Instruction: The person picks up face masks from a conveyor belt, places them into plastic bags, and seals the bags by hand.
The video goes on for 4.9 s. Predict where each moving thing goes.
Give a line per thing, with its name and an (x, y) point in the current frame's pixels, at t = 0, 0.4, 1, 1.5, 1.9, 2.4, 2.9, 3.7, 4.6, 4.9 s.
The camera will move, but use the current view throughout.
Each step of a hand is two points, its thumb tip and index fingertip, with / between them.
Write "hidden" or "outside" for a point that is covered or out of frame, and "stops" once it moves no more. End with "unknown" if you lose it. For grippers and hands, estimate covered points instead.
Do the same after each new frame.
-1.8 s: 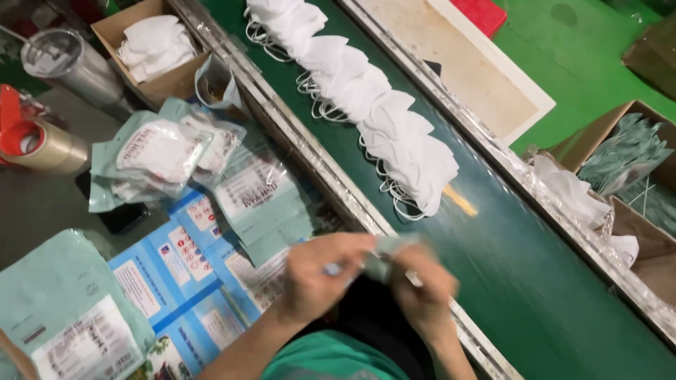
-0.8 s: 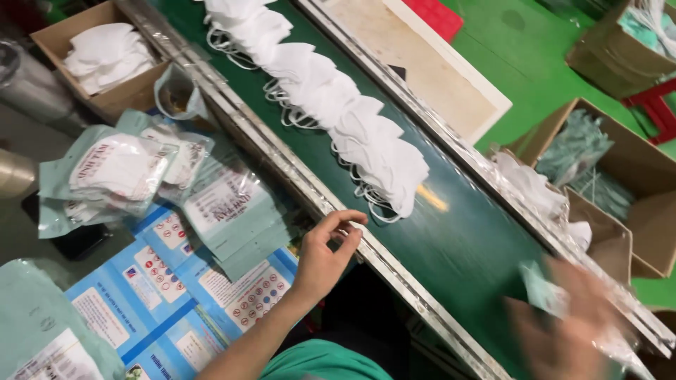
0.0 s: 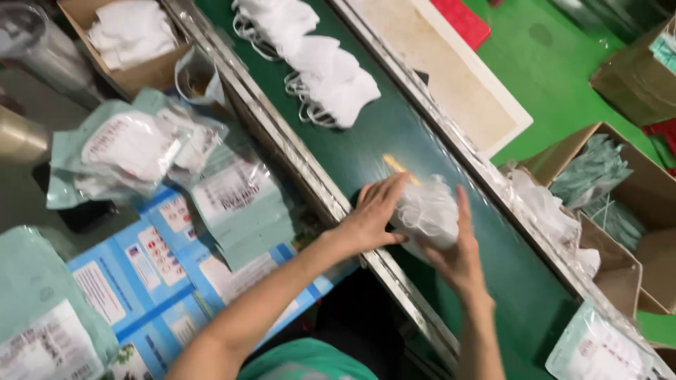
green plastic mask bag: (239, 198) (239, 198) (239, 198) (252, 207) (248, 222) (223, 236) (248, 218) (309, 266) (480, 315) (605, 371)
bunch of white masks: (426, 211) (425, 229) (256, 229) (306, 217) (298, 257) (272, 273) (264, 256) (325, 264) (538, 349) (610, 377)
left hand: (404, 234)/(409, 179) (408, 241)/(408, 184) (251, 216)/(252, 212) (269, 246)/(270, 239) (271, 279)/(273, 264) (262, 264)/(262, 247) (240, 264)/(197, 243) (300, 268)/(294, 242) (417, 284)/(416, 276) (391, 254)/(393, 235)
right hand: (420, 245)/(461, 190) (440, 234)/(444, 211) (285, 214)/(280, 207) (338, 205)/(331, 191) (326, 245)/(317, 235) (297, 256)/(292, 254) (301, 247)/(307, 231) (354, 269)/(353, 254) (494, 301)/(502, 298) (459, 299)/(479, 244)

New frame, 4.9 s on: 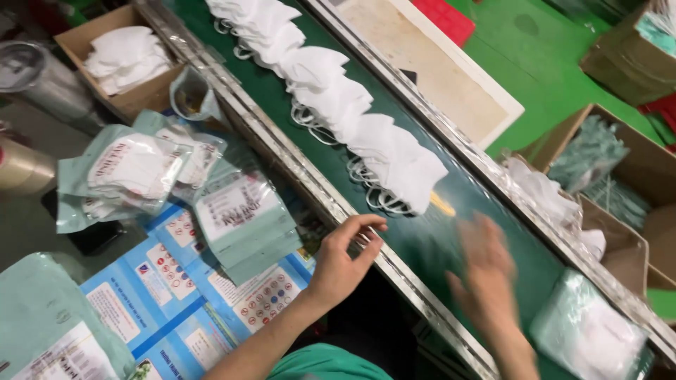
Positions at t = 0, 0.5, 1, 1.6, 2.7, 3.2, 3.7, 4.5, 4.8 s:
pile of filled mask bags: (137, 169) (137, 169) (137, 169) (137, 169) (104, 168) (493, 166) (532, 204) (643, 312) (643, 312)
bunch of white masks: (396, 164) (397, 194) (356, 211) (187, 240) (97, 211) (165, 135) (148, 134) stops
bunch of white masks: (327, 93) (327, 93) (327, 93) (327, 93) (327, 93) (327, 93) (327, 93) (450, 191) (436, 200)
left hand: (377, 238)/(378, 219) (375, 197)/(373, 169) (354, 218)/(351, 202) (192, 251)/(180, 249) (100, 215)/(92, 206) (151, 134)/(133, 122) (176, 155)/(115, 139) (415, 208)/(411, 173) (418, 241)/(419, 170)
right hand: (449, 279)/(463, 223) (412, 220)/(414, 177) (419, 204)/(423, 163) (213, 162)/(212, 134) (109, 176)/(105, 133) (447, 153)/(451, 123) unknown

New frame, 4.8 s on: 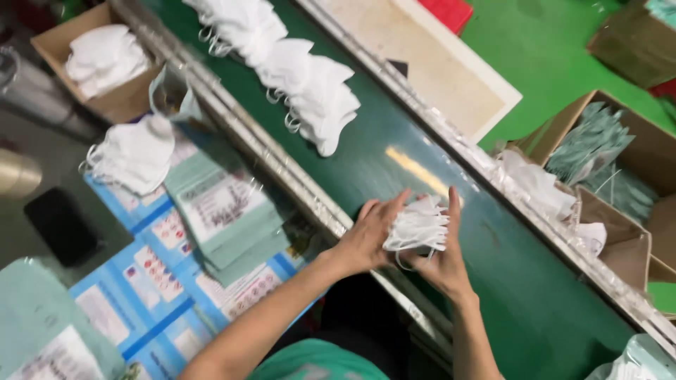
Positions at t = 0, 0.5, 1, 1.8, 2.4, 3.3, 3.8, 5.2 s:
green plastic mask bag: (223, 208) (216, 211) (210, 201) (220, 194) (315, 260) (401, 291) outside hidden
bunch of white masks: (418, 227) (366, 206) (227, 250) (244, 239) (295, 272) hidden hidden hidden
bunch of white masks: (312, 93) (312, 93) (312, 93) (312, 93) (312, 93) (312, 93) (312, 93) (395, 213)
left hand: (404, 264)/(402, 191) (240, 237)/(241, 235) (214, 243)/(212, 236) (249, 246)/(246, 225) (287, 269)/(291, 257) (374, 283)/(373, 277) (394, 296)/(398, 252) (343, 242)/(332, 205)
right hand: (410, 258)/(461, 193) (387, 216)/(387, 211) (255, 233)/(259, 224) (290, 245)/(285, 239) (327, 269)/(327, 253) (430, 282)/(431, 275) (534, 338)/(568, 310) (412, 219)/(410, 205)

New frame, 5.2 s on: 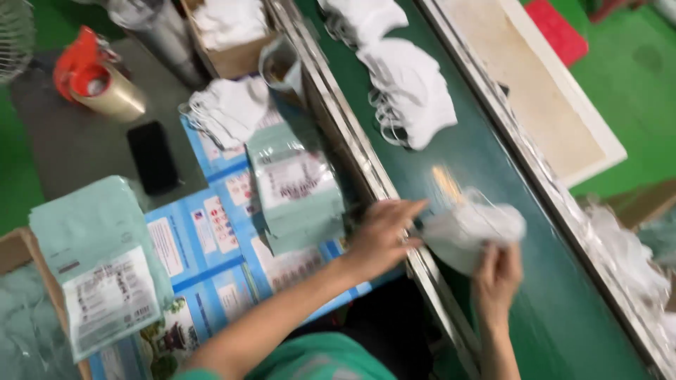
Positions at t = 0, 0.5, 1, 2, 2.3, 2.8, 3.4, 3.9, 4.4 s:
green plastic mask bag: (295, 182) (295, 182) (284, 168) (306, 168) (308, 178) (350, 212) (388, 276) outside outside
bunch of white masks: (473, 230) (324, 216) (327, 210) (326, 218) (327, 210) (345, 208) (384, 288) hidden hidden
bunch of white masks: (410, 93) (410, 93) (410, 93) (410, 93) (410, 93) (410, 93) (410, 93) (410, 93) (483, 162)
left hand: (412, 241)/(416, 202) (304, 196)/(308, 195) (296, 200)/(300, 190) (318, 229)/(301, 221) (330, 215)/(325, 200) (374, 285)/(375, 270) (350, 239)/(329, 248) (441, 290)/(446, 261) (436, 227)/(443, 182)
right hand: (490, 241)/(490, 226) (337, 204)/(334, 203) (348, 202)/(343, 196) (351, 215)/(358, 203) (359, 215)/(365, 198) (385, 239)/(384, 228) (446, 248)/(443, 250) outside (477, 192)/(465, 166)

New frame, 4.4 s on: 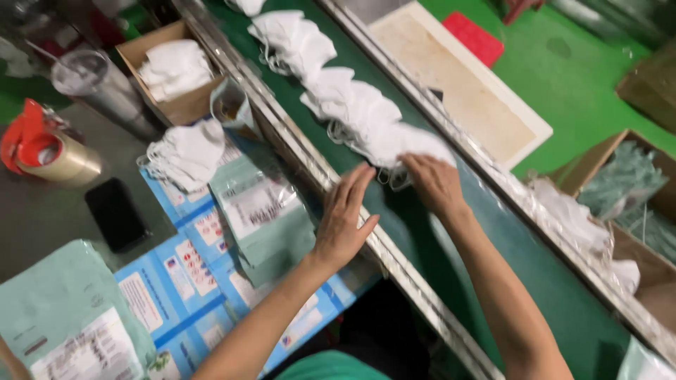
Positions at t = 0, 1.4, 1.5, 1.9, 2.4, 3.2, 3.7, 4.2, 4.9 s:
green plastic mask bag: (261, 209) (261, 209) (261, 209) (261, 209) (261, 209) (237, 207) (222, 205) (267, 172) (326, 178)
bunch of white masks: (410, 151) (407, 171) (399, 175) (412, 205) (446, 212) (419, 208) (274, 228) (283, 223) (330, 188)
left hand: (378, 215)/(373, 173) (393, 187)/(387, 175) (384, 188)/(377, 175) (390, 202)/(386, 191) (425, 231)/(429, 194) (273, 226)/(273, 224) (250, 229)/(255, 213) (261, 224)/(242, 213) (361, 280)/(366, 270)
right hand: (417, 179)/(401, 158) (339, 315)/(338, 271) (350, 309)/(342, 278) (417, 234)/(426, 227) (436, 241)/(483, 202) (421, 219)/(422, 213) (290, 220)/(293, 211) (310, 208)/(314, 198) (363, 223)/(356, 220)

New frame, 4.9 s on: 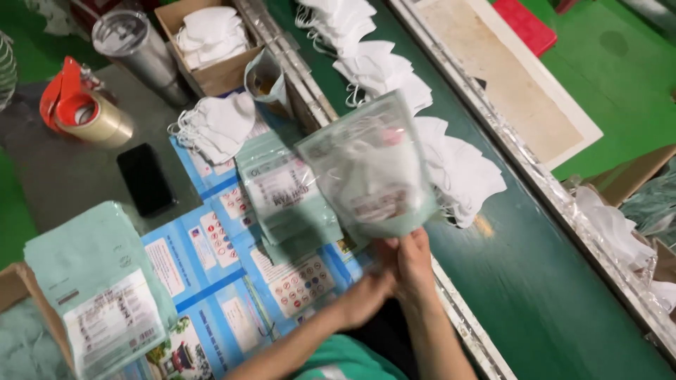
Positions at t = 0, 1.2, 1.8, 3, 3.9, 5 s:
green plastic mask bag: (370, 169) (505, 309) outside outside hidden hidden
green plastic mask bag: (283, 190) (283, 190) (283, 190) (283, 190) (282, 183) (365, 165)
bunch of white masks: (372, 179) hidden outside hidden hidden hidden
bunch of white masks: (459, 174) (459, 174) (462, 169) (481, 205) (315, 229) (385, 168)
left hand: (394, 279)/(399, 268) (461, 280)/(459, 272) (441, 214)/(457, 147) (439, 230)/(447, 180) (298, 211)/(299, 202) (370, 263)/(369, 247)
right hand: (401, 219)/(393, 215) (509, 300)/(511, 294) (547, 309)/(587, 287) (480, 222)/(488, 201) (329, 215)/(328, 211) (412, 216)/(404, 208)

